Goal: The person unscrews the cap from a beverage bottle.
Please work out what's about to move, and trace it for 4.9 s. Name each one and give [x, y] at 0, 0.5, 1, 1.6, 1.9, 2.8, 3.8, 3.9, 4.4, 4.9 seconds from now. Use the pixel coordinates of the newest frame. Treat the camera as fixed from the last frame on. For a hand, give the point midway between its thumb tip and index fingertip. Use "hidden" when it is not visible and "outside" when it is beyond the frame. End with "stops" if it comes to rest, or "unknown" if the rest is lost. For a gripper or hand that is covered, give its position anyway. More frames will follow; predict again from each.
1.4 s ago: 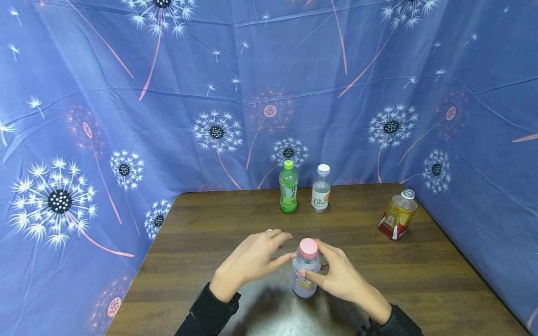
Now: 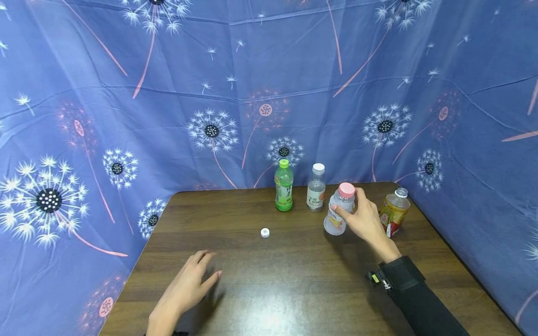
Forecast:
pale drink bottle with peach label: [339, 212] [340, 201] stops
pink bottle cap: [346, 189] [346, 178] stops
tea bottle with yellow and red label: [394, 212] [394, 212] [394, 212] [394, 212] [394, 212] [394, 212] [389, 213] [389, 212] [385, 211] [364, 213]
right hand: [345, 200] [346, 187] [347, 184] [348, 183] [351, 181] [410, 189] [402, 203] [402, 202] [399, 200] [374, 204]

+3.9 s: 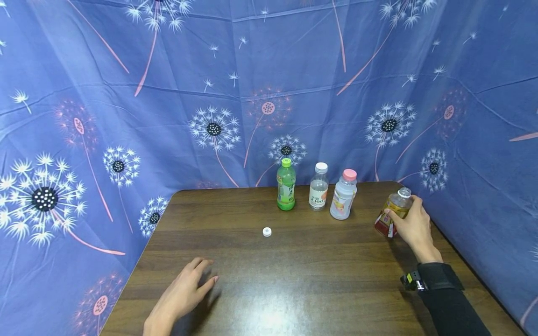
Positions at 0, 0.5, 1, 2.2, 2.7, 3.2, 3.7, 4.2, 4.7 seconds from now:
tea bottle with yellow and red label: [394, 213] [390, 212] [369, 214] [305, 258] [299, 269] stops
left hand: [215, 273] [214, 273] [219, 275] [225, 274] [230, 273] [243, 271] [269, 252] [283, 241] [279, 234]
right hand: [407, 203] [403, 201] [379, 204] [308, 252] [301, 262] [301, 264] stops

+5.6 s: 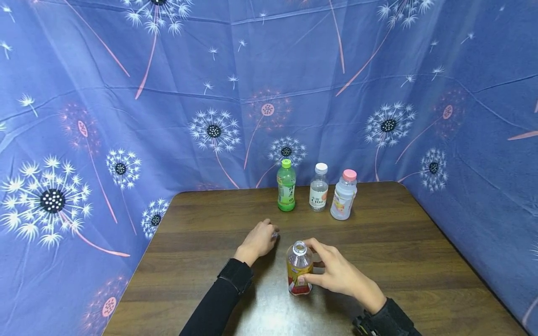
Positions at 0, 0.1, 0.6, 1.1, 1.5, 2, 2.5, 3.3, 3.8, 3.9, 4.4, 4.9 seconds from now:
small white bottle cap: hidden [276, 233] [284, 232] [301, 246] [302, 246] [302, 248] [301, 249] [301, 244] stops
left hand: [278, 236] [280, 235] [293, 234] [309, 249] [310, 250] [309, 252] [306, 256] [308, 250] [306, 250] [305, 250] [311, 250] [311, 250]

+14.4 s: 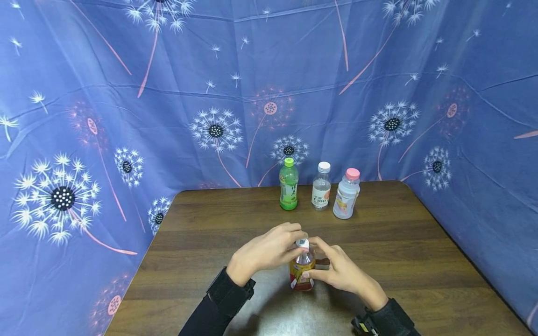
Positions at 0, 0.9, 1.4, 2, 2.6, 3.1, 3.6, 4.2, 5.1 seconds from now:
tea bottle with yellow and red label: [303, 268] [302, 266] [304, 267] [302, 266] [304, 264] [326, 245] [360, 224] [384, 215] [389, 210]
small white bottle cap: [303, 243] [303, 241] [304, 243] [302, 241] [305, 240] [333, 219] [371, 200] [395, 193] [399, 189]
left hand: [309, 251] [309, 247] [312, 251] [308, 247] [281, 249] [256, 253] [240, 258] [229, 258] [226, 255]
right hand: [306, 261] [305, 261] [308, 263] [307, 260] [309, 256] [335, 237] [371, 216] [397, 206] [402, 202]

